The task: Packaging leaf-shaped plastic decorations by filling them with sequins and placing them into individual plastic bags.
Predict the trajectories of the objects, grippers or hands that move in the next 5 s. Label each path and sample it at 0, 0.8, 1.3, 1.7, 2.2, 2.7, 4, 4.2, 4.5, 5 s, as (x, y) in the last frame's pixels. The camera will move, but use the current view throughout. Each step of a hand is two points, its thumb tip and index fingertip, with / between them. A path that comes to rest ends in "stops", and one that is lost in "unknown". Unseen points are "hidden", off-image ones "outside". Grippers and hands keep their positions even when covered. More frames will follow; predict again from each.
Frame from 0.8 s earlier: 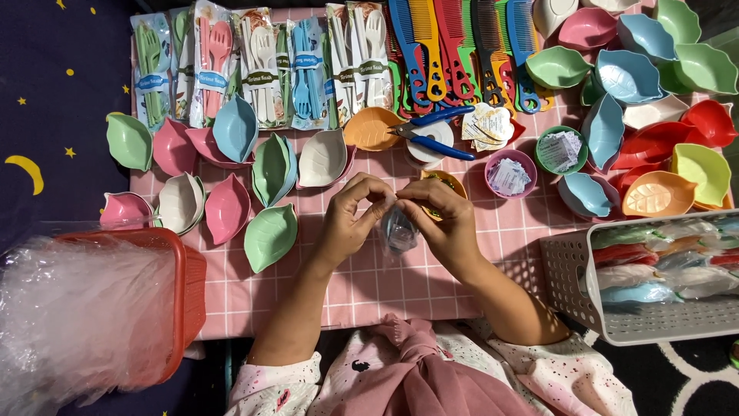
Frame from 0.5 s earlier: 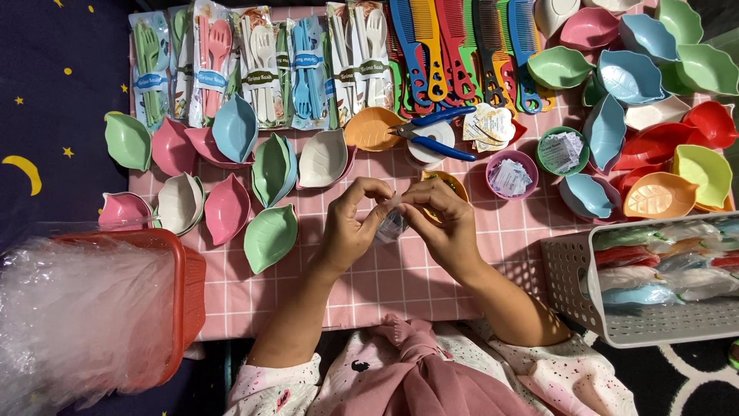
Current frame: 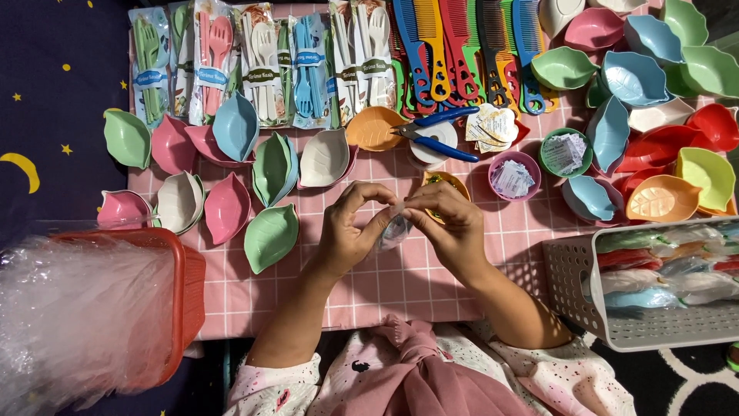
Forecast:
left hand: (397, 208)/(393, 200) (407, 206)/(413, 199) (407, 205)/(406, 203) (400, 197)/(402, 189) (392, 196)/(393, 196) (396, 198)/(390, 185) (388, 193)/(397, 192) (391, 196)/(396, 192) (394, 197)/(397, 199) (396, 201)/(391, 172)
right hand: (401, 211)/(402, 207) (409, 198)/(403, 186) (409, 200)/(408, 200) (408, 199)/(408, 191) (391, 209)/(399, 206) (395, 208)/(399, 203) (394, 206)/(396, 205) (395, 205)/(398, 206) (391, 209)/(402, 213) (399, 203)/(397, 198)

